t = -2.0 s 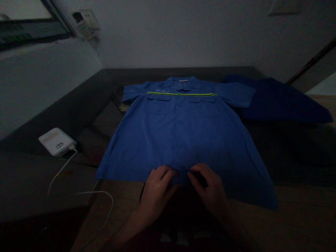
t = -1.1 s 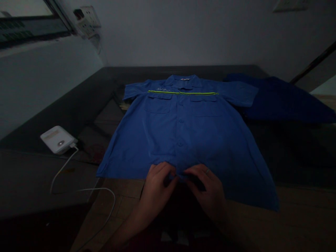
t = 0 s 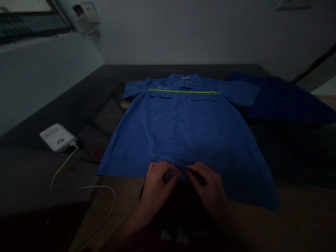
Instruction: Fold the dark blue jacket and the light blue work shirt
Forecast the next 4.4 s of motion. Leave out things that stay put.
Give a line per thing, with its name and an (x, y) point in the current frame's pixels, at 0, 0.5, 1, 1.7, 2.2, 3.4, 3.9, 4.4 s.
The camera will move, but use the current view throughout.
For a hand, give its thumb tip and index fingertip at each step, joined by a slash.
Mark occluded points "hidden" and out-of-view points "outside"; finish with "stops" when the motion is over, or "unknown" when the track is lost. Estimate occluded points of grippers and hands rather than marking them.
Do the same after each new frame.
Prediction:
left hand: (177, 172)/(178, 174) (177, 172)/(178, 175) (173, 173)/(178, 176) (173, 175)/(179, 176) (180, 173)/(177, 183) (180, 174)/(178, 179) stops
right hand: (188, 171)/(183, 170) (189, 171)/(182, 172) (185, 170)/(184, 173) (183, 173)/(180, 176) (186, 171)/(185, 178) (183, 170)/(183, 173) stops

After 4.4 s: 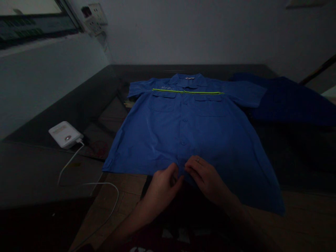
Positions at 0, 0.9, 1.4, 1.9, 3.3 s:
left hand: (181, 176)/(178, 179) (182, 172)/(180, 179) (157, 173)/(155, 180) (116, 160)/(109, 158) (113, 137)/(112, 126)
right hand: (186, 166)/(185, 174) (190, 172)/(185, 173) (216, 174)/(210, 171) (274, 191)/(279, 195) (276, 154)/(273, 144)

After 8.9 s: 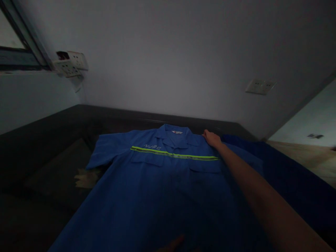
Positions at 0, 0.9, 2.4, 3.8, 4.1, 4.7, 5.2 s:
light blue work shirt: (165, 195) (167, 199) (169, 196) (172, 200) (173, 200) (172, 205) (172, 203)
right hand: (203, 135)/(204, 135) (187, 161)/(185, 151) (121, 156)/(135, 139) (152, 140)/(152, 139) (153, 138)/(153, 136) (157, 138)/(156, 135) (133, 140)/(131, 137)

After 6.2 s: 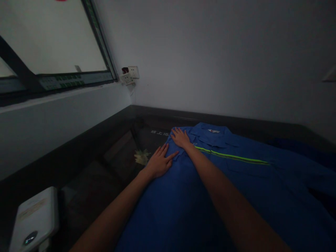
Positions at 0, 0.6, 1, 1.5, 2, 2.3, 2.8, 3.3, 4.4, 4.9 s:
light blue work shirt: (205, 194) (206, 190) (206, 190) (206, 190) (207, 190) (208, 190) (210, 189) (214, 194) (201, 189) (204, 185)
left hand: (172, 160)/(178, 152) (175, 163)/(182, 155) (175, 166)/(183, 157) (176, 166)/(184, 157) (249, 154)/(253, 153) (331, 158)/(333, 158) outside/(324, 167) (319, 140)/(307, 137) (252, 147)/(249, 145) (267, 146)/(261, 145)
right hand: (172, 134)/(172, 129) (182, 142)/(184, 136) (182, 145)/(184, 138) (240, 163)/(233, 159) outside (334, 186)/(326, 173) outside outside (284, 193)/(270, 175) (290, 194)/(271, 177)

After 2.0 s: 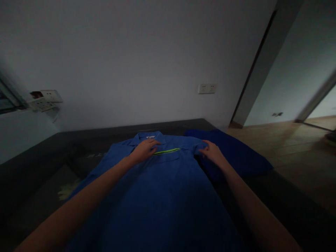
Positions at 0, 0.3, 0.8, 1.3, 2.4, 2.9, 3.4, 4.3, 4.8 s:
left hand: (156, 148)/(161, 146) (197, 135)/(200, 135) (207, 136)/(202, 140) (192, 127)/(188, 127) (172, 141)/(172, 140) (182, 138)/(180, 138) (182, 136)/(181, 135) (186, 145)/(185, 141) (183, 143)/(183, 139)
right hand: (200, 150)/(201, 141) (198, 150)/(199, 143) (199, 145)/(199, 145) (196, 145)/(203, 140) (185, 164)/(179, 156) (187, 163)/(179, 157) (184, 163)/(179, 159) (183, 163)/(182, 157) (183, 162)/(183, 155)

